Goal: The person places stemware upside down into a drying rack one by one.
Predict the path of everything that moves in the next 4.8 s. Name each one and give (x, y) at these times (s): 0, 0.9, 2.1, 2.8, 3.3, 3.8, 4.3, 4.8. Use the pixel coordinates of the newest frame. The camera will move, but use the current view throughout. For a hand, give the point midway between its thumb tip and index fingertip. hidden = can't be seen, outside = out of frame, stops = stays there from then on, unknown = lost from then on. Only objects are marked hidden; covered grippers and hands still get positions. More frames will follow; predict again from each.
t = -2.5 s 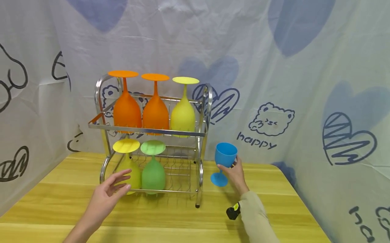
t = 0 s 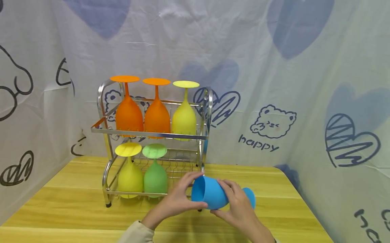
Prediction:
blue plastic goblet: (216, 194) (212, 175) (210, 177) (197, 174) (189, 173) (182, 174) stops
left hand: (204, 184) (187, 172) (181, 175) (122, 173) (106, 164) (111, 164) stops
right hand: (212, 192) (217, 183) (210, 171) (197, 169) (189, 167) (182, 169) stops

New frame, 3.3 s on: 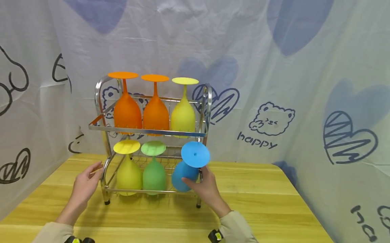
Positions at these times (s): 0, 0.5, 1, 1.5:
blue plastic goblet: (188, 170) (181, 171) stops
right hand: (188, 165) (181, 166) stops

